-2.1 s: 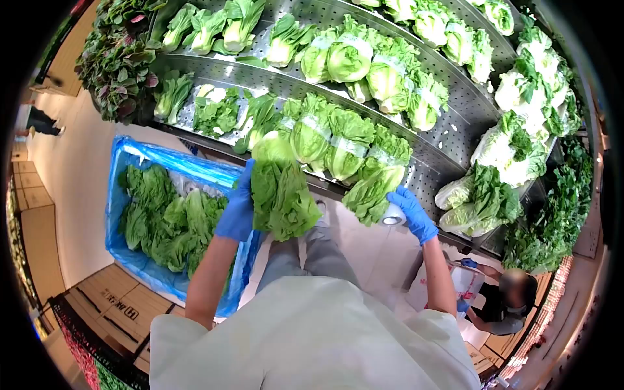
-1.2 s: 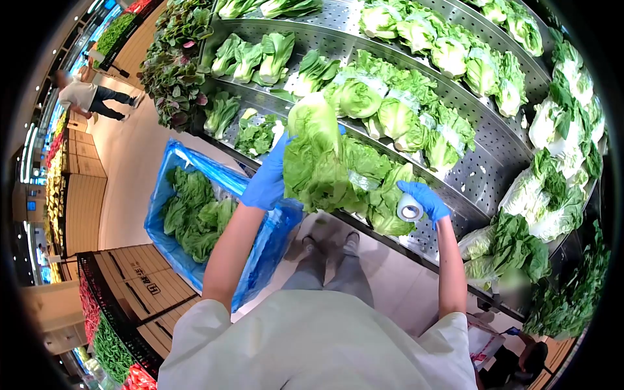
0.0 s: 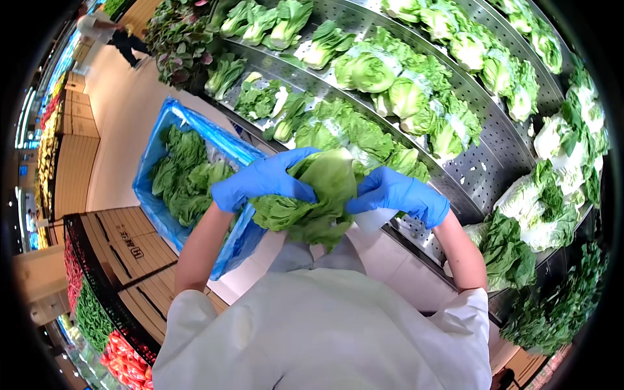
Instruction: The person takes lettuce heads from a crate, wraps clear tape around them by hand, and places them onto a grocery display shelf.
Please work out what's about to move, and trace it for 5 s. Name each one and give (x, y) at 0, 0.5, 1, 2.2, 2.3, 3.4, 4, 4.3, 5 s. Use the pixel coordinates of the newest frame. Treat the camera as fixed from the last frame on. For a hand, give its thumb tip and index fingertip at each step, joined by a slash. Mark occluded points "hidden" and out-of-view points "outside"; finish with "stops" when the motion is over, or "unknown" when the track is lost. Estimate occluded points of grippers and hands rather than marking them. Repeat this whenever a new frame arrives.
large green lettuce head: (310, 195) (191, 207) (164, 231) (173, 222) (174, 238) (165, 214) (173, 200) (272, 180) (351, 169)
small green lettuce head: (407, 166) (407, 166) (407, 166) (407, 166) (407, 166) (407, 166) (407, 166) (407, 166) (436, 177)
roll of clear tape: (372, 215) (255, 182) (156, 195) (178, 185) (176, 176) hidden (223, 202) (376, 226) (424, 209)
torn green lettuce leaf: hidden (233, 194) hidden hidden (169, 198) hidden hidden hidden hidden
left hand: (308, 198)/(320, 153) (173, 186)/(192, 179) (155, 219)/(165, 211) (162, 206)/(178, 204) (167, 217)/(181, 213) (145, 212)/(158, 206) (163, 198)/(173, 191) (261, 165)/(274, 161) (341, 148)/(352, 151)
right hand: (352, 208)/(369, 213) (237, 179)/(247, 181) (151, 211)/(155, 190) (170, 182)/(174, 180) (167, 171)/(175, 174) (180, 199)/(183, 189) (215, 184)/(218, 180) (391, 198)/(382, 204) (422, 186)/(424, 196)

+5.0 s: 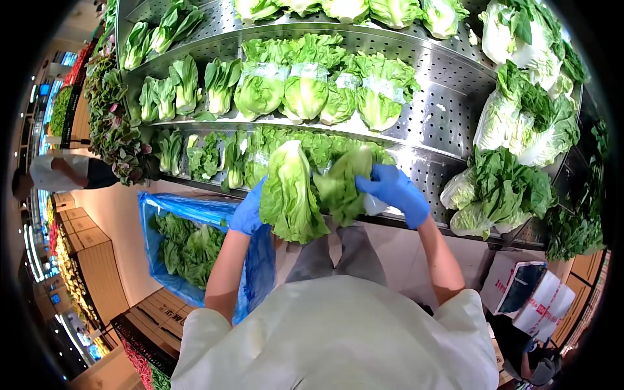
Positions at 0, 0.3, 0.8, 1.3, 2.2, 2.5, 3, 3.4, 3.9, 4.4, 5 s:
large green lettuce head: (292, 193) (292, 182) (290, 209) (267, 208) (275, 273) (264, 276) (275, 279) (286, 273) (290, 269) (288, 261) (297, 234)
small green lettuce head: (343, 184) (341, 206) (321, 201) (229, 198) (335, 265) (327, 267) (329, 260) (335, 257) (335, 252) (335, 246) (339, 221)
roll of clear tape: (375, 202) (382, 224) (343, 230) (354, 216) (304, 201) (300, 210) (298, 217) (308, 216) (306, 216) (307, 203) (322, 172)
left hand: (271, 180)/(285, 175) (283, 171)/(298, 164) (276, 200)/(292, 189) (257, 186)/(279, 181) (271, 293)/(311, 241) (261, 298)/(305, 239) (267, 298)/(303, 241) (275, 291)/(310, 241) (282, 287)/(313, 235) (280, 284)/(311, 228) (295, 262)/(309, 200)
right hand: (359, 181)/(372, 185) (356, 206)/(374, 197) (317, 208)/(338, 200) (374, 185)/(357, 187) (312, 223)/(325, 194) (342, 223)/(340, 205) (300, 208)/(297, 195) (307, 192)/(301, 186) (302, 203)/(303, 194) (332, 157)/(327, 155) (344, 170)/(344, 163)

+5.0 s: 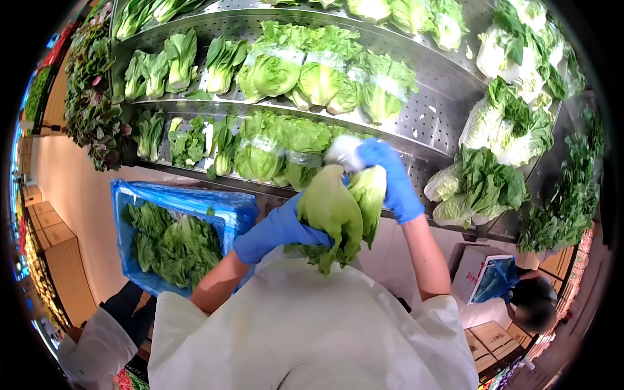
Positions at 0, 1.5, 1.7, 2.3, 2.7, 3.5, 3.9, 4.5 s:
large green lettuce head: (329, 213) (292, 167) (284, 165) (296, 173) (303, 167) (290, 230) (306, 267) (299, 247)
small green lettuce head: (368, 200) hidden hidden (314, 136) (323, 129) (355, 238) (367, 251) (346, 229)
roll of clear tape: (345, 154) (329, 204) (329, 202) (344, 211) (334, 212) (356, 163) (326, 185) (302, 182)
left hand: (330, 241)/(337, 179) (316, 196)/(272, 145) (311, 188)/(257, 142) (320, 211)/(260, 146) (319, 207)/(267, 144) (281, 258)/(309, 201) (284, 291)/(327, 211) (284, 279)/(322, 202)
right hand: (369, 153)/(366, 147) (333, 224)/(335, 191) (324, 228)/(337, 191) (359, 225)/(360, 193) (339, 228)/(351, 198) (378, 181)/(378, 161) (351, 196)/(348, 181) (301, 164)/(309, 164)

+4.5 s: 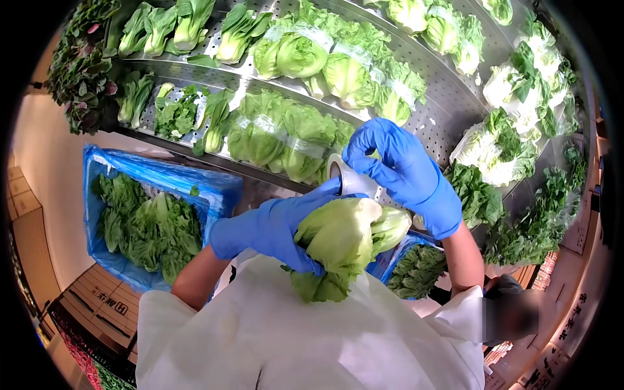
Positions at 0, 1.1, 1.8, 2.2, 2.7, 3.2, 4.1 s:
large green lettuce head: (336, 244) (249, 205) (247, 177) (251, 165) (265, 203) (302, 252) (284, 257)
small green lettuce head: (388, 229) (299, 196) (266, 147) (283, 153) (315, 203) (347, 259) hidden
roll of clear tape: (352, 176) (390, 171) (276, 204) (299, 195) (328, 245) (313, 190) (330, 226)
left hand: (317, 278)/(363, 199) (254, 229)/(260, 168) (264, 209)/(239, 151) (264, 177)/(248, 137) (263, 195)/(279, 176) (321, 248)/(330, 234) (300, 228)/(312, 200)
right hand: (358, 159)/(362, 159) (403, 174)/(391, 163) (267, 203)/(287, 198) (278, 195)/(305, 193) (331, 265)/(328, 250) (327, 198)/(308, 189) (327, 262)/(310, 230)

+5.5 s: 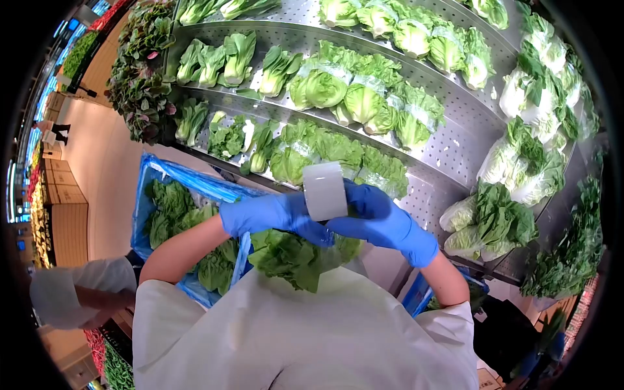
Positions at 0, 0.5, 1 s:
large green lettuce head: (294, 255) (291, 229) (298, 189)
roll of clear tape: (325, 191) (321, 166) (347, 235)
left hand: (325, 244)/(345, 215) (329, 201)/(341, 148) (312, 179)/(319, 158)
right hand: (333, 225)/(317, 197) (312, 210)/(305, 175) (340, 258)/(343, 232)

